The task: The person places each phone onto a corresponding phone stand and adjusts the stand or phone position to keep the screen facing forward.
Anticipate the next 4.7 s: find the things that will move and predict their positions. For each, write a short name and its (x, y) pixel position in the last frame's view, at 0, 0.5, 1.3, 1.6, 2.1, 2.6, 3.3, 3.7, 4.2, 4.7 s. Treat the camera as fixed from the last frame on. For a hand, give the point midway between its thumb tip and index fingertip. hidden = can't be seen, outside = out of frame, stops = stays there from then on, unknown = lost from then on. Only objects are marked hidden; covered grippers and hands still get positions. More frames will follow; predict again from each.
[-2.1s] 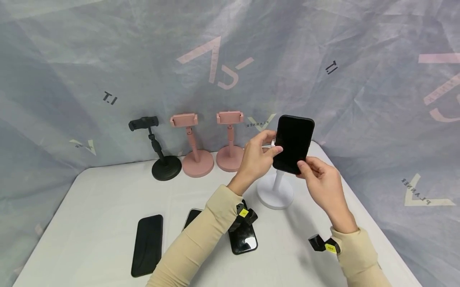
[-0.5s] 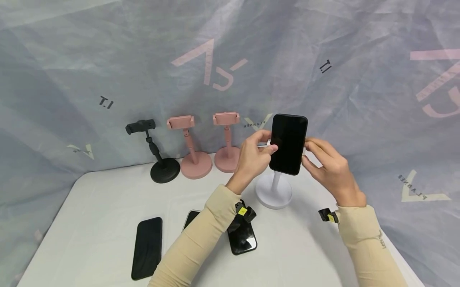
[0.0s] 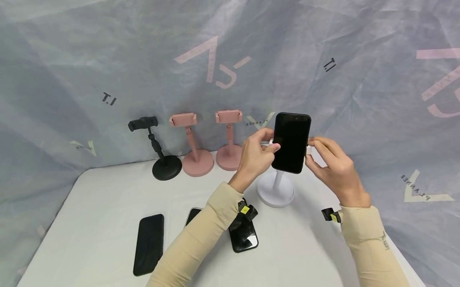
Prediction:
left hand: (280, 141) (280, 140) (279, 139) (279, 140) (277, 144) (276, 148) (276, 159) (275, 173) (266, 187) (248, 190)
right hand: (310, 148) (309, 150) (307, 150) (307, 150) (304, 155) (301, 159) (298, 166) (293, 174) (278, 187) (262, 191)

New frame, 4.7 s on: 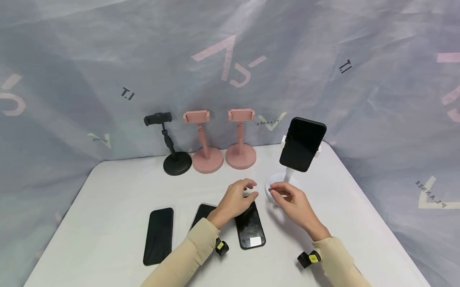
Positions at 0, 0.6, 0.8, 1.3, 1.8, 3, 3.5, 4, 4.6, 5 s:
pink phone stand: (241, 140) (241, 140) (241, 140) (241, 140) (241, 140) (241, 140) (242, 147) (244, 154) (246, 163) (247, 166)
left hand: (258, 189) (248, 188) (249, 185) (246, 178) (244, 172) (239, 173) (240, 176) (241, 181) (244, 190) (246, 194)
right hand: (271, 190) (255, 171) (253, 165) (246, 152) (245, 136) (239, 130) (241, 136) (243, 145) (245, 153) (247, 158)

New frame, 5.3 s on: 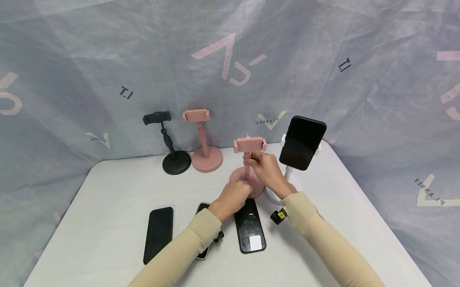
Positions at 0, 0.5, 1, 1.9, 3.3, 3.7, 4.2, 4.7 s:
black smartphone: (250, 226) (250, 226) (250, 226) (249, 226) (246, 224) (246, 207) (243, 193) (239, 172)
left hand: (247, 195) (249, 199) (246, 210) (246, 239) (243, 240) (238, 224) (241, 205) (235, 187)
right hand: (247, 160) (246, 159) (258, 183) (254, 204) (249, 202) (254, 187) (255, 173) (254, 164)

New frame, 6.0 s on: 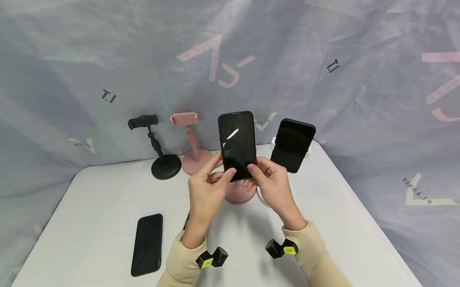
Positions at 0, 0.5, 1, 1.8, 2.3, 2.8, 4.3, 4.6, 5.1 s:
left hand: (231, 160) (230, 159) (231, 161) (236, 145) (233, 145) stops
right hand: (247, 165) (249, 161) (250, 160) (249, 161) (261, 152) (253, 149) (255, 155) stops

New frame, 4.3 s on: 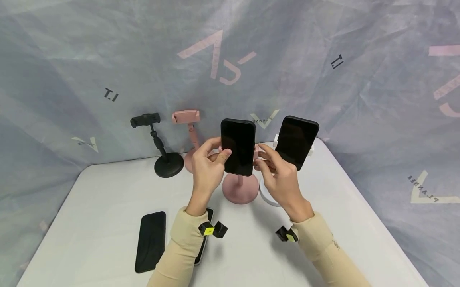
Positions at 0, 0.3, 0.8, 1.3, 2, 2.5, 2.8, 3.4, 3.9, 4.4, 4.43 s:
left hand: (231, 145) (233, 145) (233, 145) (234, 144) (234, 152) (239, 171) (239, 176) (209, 172) (192, 146) (192, 129) (192, 129)
right hand: (258, 154) (259, 153) (257, 150) (259, 146) (260, 153) (254, 168) (248, 177) (219, 186) (203, 179) (200, 175) (201, 174)

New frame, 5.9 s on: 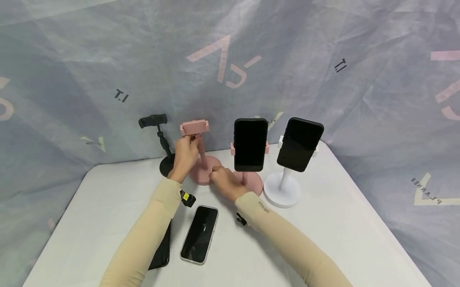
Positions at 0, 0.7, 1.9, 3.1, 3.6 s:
pink phone stand: (202, 153) (203, 162) (204, 174) stops
left hand: (199, 136) (199, 146) (202, 159) (200, 179) (195, 224)
right hand: (214, 181) (215, 190) (218, 204) (218, 211) (216, 217)

